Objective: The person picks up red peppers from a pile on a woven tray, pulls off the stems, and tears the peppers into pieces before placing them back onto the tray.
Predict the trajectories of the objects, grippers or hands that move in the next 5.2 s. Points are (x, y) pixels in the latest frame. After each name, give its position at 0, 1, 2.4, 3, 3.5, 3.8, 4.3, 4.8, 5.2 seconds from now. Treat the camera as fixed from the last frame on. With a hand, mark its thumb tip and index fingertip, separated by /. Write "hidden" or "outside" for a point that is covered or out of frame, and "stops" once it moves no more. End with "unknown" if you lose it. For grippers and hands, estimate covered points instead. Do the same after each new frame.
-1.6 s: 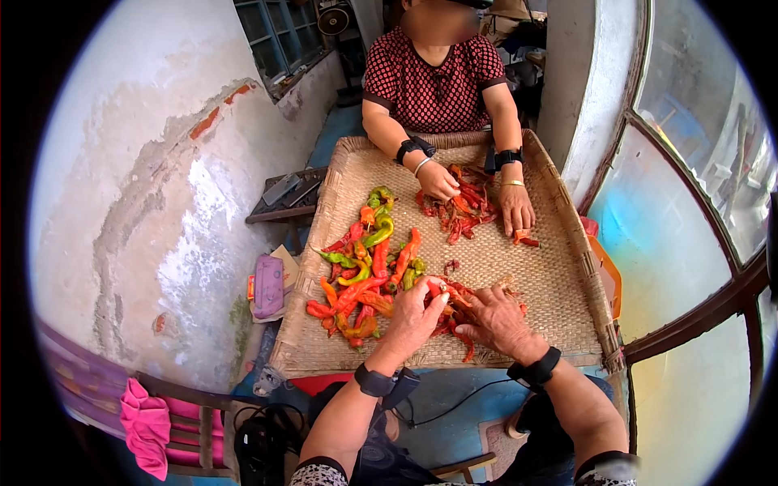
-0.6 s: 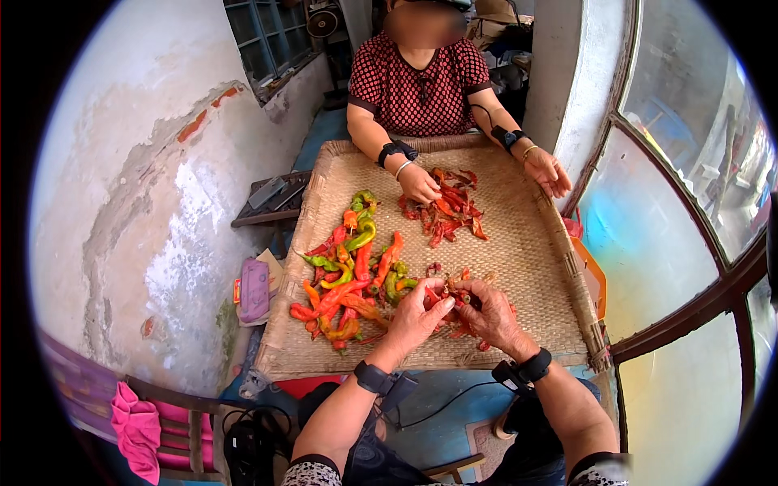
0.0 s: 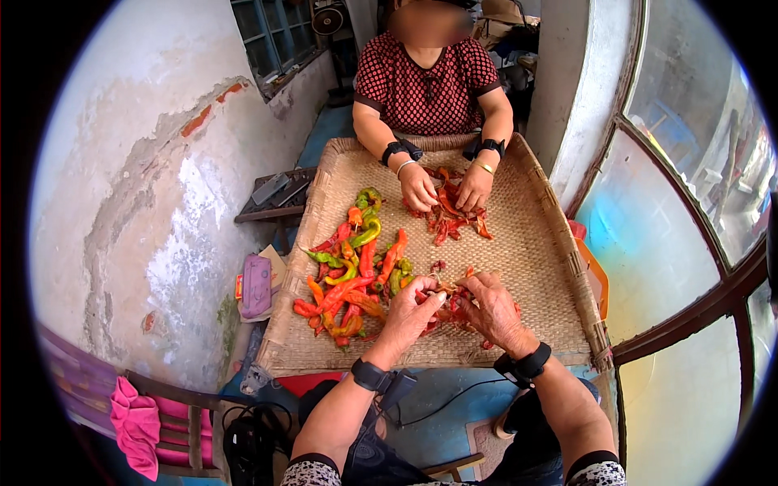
small red chili pepper: (425, 296) (423, 289) (407, 294) (415, 291) (424, 288) (424, 297) (432, 296) (426, 302) (428, 295)
small orange pepper scrap: hidden hidden (453, 283) (542, 247) hidden hidden hidden hidden hidden
left hand: (443, 290)/(439, 286) (436, 284)/(433, 280) (423, 289)/(419, 285) (430, 286)/(427, 283) (439, 287)/(435, 282) stops
right hand: (463, 297)/(462, 280) (485, 263)/(487, 253) (460, 307)/(453, 274) (543, 255)/(543, 250) (513, 299)/(523, 288) (516, 295)/(514, 293) (554, 270)/(555, 253) (484, 318)/(482, 313) (488, 314)/(489, 308)

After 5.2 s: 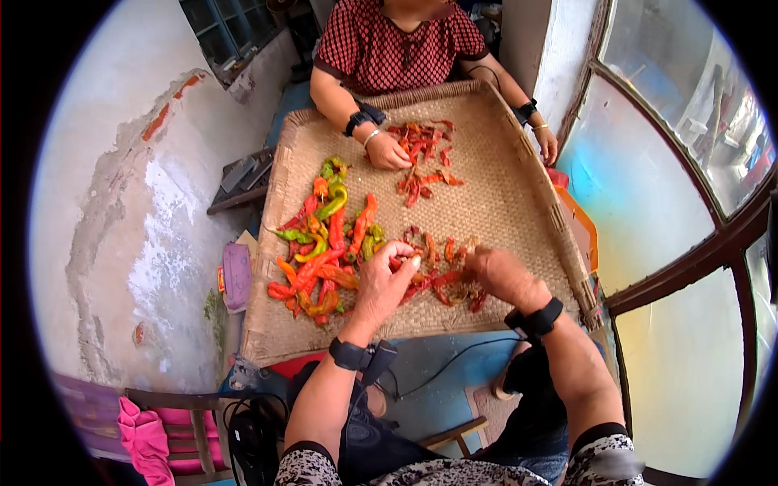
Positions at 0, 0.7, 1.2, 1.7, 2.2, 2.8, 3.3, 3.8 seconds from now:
small red chili pepper: (402, 260) (400, 258) (407, 260) (402, 260) (364, 236) (351, 241) (367, 244) (350, 236)
shriveled orange-red pepper: hidden (475, 245) (572, 198) hidden hidden hidden hidden hidden
left hand: (416, 256)/(410, 251) (414, 253)/(408, 249) (421, 255)/(415, 251) (416, 255)/(409, 252) (379, 225)/(377, 226) (365, 228)/(362, 226) (380, 233)/(379, 232) (365, 223)/(362, 221)
right hand: (470, 273)/(471, 268) (487, 240)/(484, 236) (587, 188)/(584, 185) (582, 196)/(583, 189) (425, 253)/(413, 224) (425, 264)/(417, 253) (419, 281)/(414, 270) (395, 298)/(369, 283)

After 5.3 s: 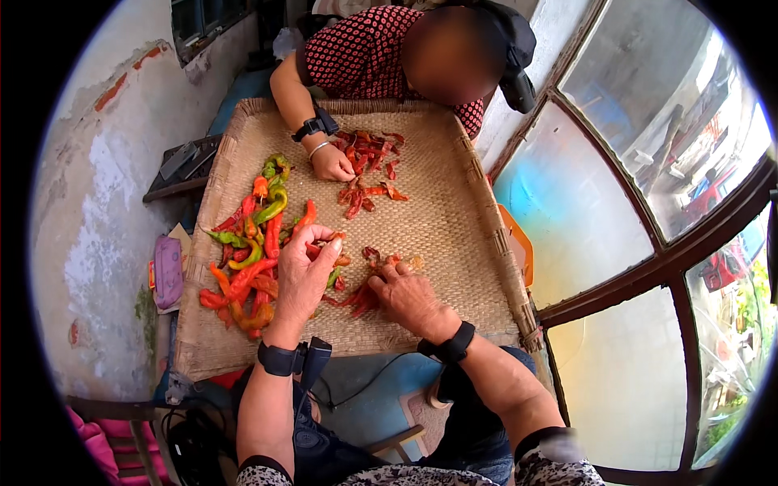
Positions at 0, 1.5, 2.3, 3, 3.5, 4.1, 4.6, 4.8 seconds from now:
small red chili pepper: (321, 247) (336, 256) (341, 262) (341, 259) (336, 260) (331, 264) (322, 265) (328, 264)
slim dried orange pepper: hidden (397, 277) (513, 200) hidden hidden hidden hidden hidden
left hand: (337, 238)/(333, 237) (351, 253)/(345, 251) (356, 258)/(348, 256) (356, 256)/(348, 253) (352, 257)/(345, 253) (347, 261)/(339, 257) (337, 261)/(331, 257) (343, 260)/(337, 256)
right hand: (384, 299)/(379, 278) (396, 288)/(401, 271) (518, 208)/(517, 203) (397, 302)/(389, 288) (430, 245)/(432, 242) (426, 266)/(421, 254) (425, 268)/(426, 263) (417, 277)/(418, 267)

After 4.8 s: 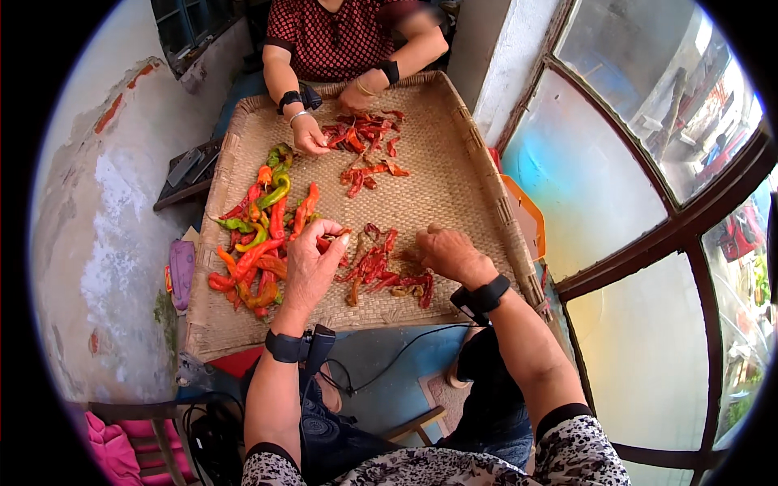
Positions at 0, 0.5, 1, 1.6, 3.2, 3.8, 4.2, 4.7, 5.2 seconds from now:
small red chili pepper: (331, 239) (332, 241) (332, 237) (333, 238) (341, 240) (335, 236) (326, 227) (324, 224) (323, 215)
thin dried orange-red pepper: (422, 253) (468, 186) hidden hidden hidden hidden hidden hidden hidden
dried pale red pepper: hidden (388, 242) (381, 245) (457, 189) hidden hidden hidden hidden hidden
dried red pepper: hidden hidden hidden (369, 269) (394, 242) (510, 169) hidden hidden hidden
dried orange-brown pepper: hidden hidden hidden hidden (389, 223) (389, 223) (389, 223) (375, 243) (500, 202)
left hand: (345, 234)/(339, 231) (345, 234)/(340, 231) (348, 231)/(343, 229) (348, 230)/(342, 231) (355, 237)/(348, 233) (350, 230)/(343, 227) (342, 219)/(338, 219) (338, 218)/(332, 217) (340, 209)/(335, 208)
right hand: (425, 249)/(425, 240) (478, 193)/(481, 191) (404, 245)/(388, 229) (475, 195)/(481, 193) (414, 242)/(413, 238) (520, 174)/(520, 171) (452, 200)/(451, 185) (388, 239)/(384, 235) (500, 194)/(501, 185)

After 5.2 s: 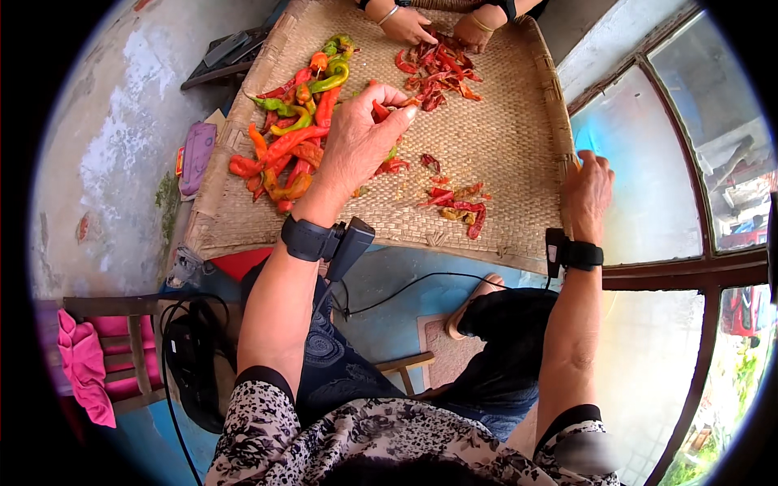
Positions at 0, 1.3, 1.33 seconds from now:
small red chili pepper: (389, 109) (420, 129) (416, 129)
left hand: (413, 108)/(405, 107) (438, 131)/(428, 124) (436, 132)/(427, 125)
right hand: (570, 158)/(573, 148) (499, 182)/(495, 168) (469, 191)/(463, 177)

